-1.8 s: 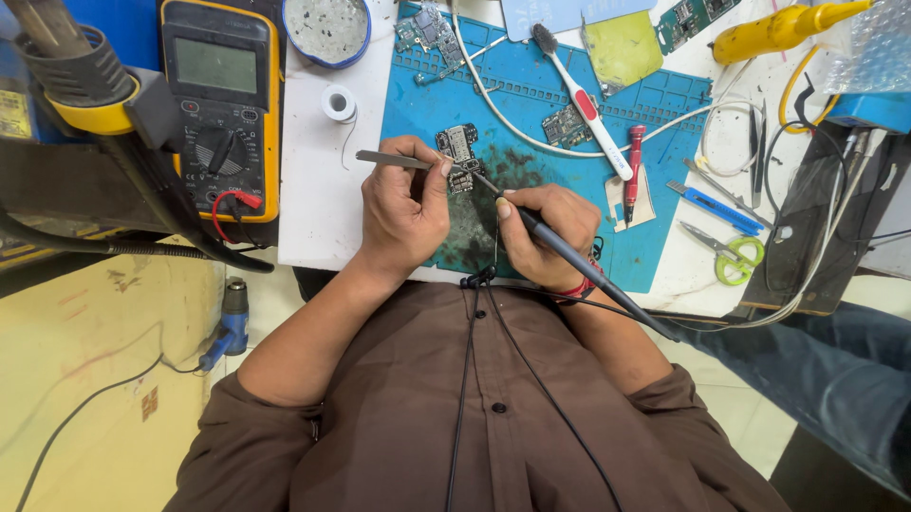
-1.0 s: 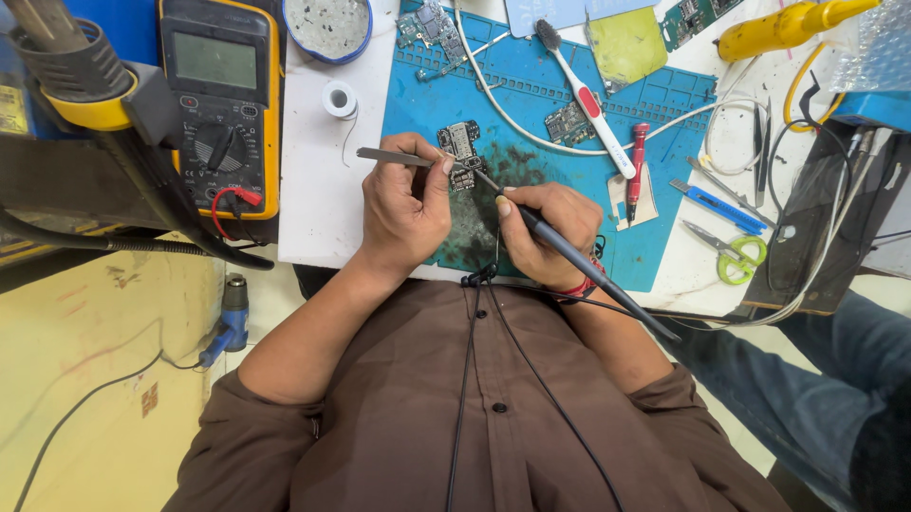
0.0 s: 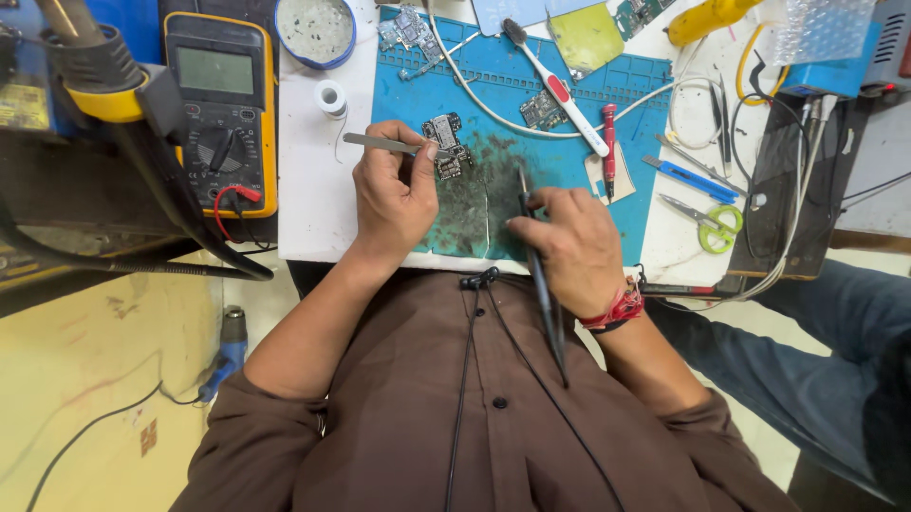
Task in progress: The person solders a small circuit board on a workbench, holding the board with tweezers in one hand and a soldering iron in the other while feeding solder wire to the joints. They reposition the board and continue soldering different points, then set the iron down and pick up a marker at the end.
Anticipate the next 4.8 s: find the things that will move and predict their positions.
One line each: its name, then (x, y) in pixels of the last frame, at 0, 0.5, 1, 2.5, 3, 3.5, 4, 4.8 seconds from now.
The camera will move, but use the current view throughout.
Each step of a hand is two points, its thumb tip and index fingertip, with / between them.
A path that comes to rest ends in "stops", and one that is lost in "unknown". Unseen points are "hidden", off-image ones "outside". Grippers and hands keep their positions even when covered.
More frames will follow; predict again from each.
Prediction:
soldering iron: (538, 270) (602, 258) (601, 201) (546, 244) (544, 246) (544, 245) (547, 245) (539, 245)
metal tweezers: (390, 145) (400, 140) (398, 152) (402, 171) stops
left hand: (431, 142)/(413, 138) (441, 142)/(421, 133) (439, 150)/(419, 141) (441, 170)/(426, 162) stops
right hand: (534, 239)/(514, 225) (562, 218)/(590, 195) (578, 121)/(599, 108) (495, 209)/(505, 204) (496, 211)/(506, 206) (497, 209)/(507, 205) (503, 207)/(513, 205) (494, 209)/(506, 207)

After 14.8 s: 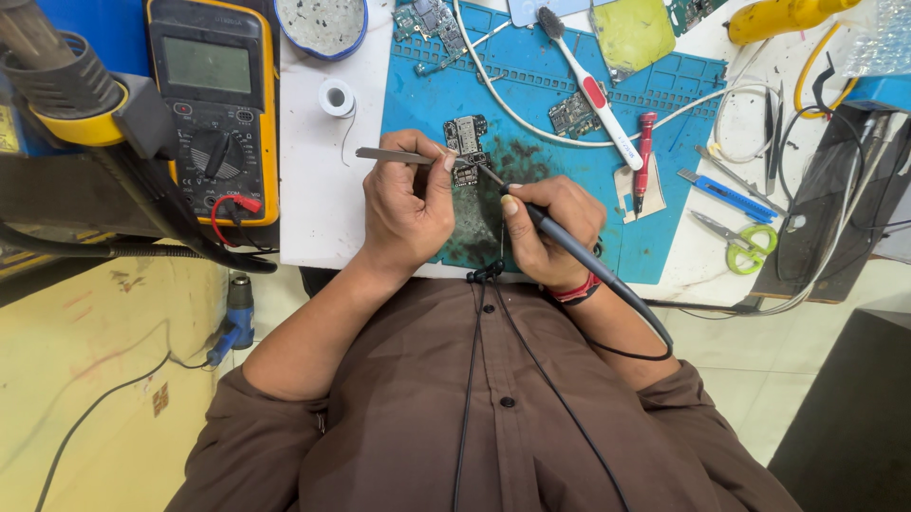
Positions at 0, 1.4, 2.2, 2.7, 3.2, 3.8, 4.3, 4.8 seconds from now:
soldering iron: (562, 238) (562, 239) (508, 191) hidden hidden outside stops
metal tweezers: (404, 158) (404, 156) (371, 160) (314, 241) (345, 244) (604, 173) (689, 55) (689, 55)
red and white toothbrush: (591, 90) (591, 90) (591, 90) (591, 90) (591, 90) (591, 90) (563, 52) outside
left hand: (451, 156)/(433, 146) (450, 154)/(431, 144) (415, 155)/(391, 144) (351, 222)/(337, 219) (385, 230)/(373, 222) (505, 222)/(509, 182) (439, 167)/(421, 119) (453, 173)/(453, 114)
right hand: (507, 194)/(518, 192) (506, 191)/(518, 189) (475, 99)/(486, 74) unknown

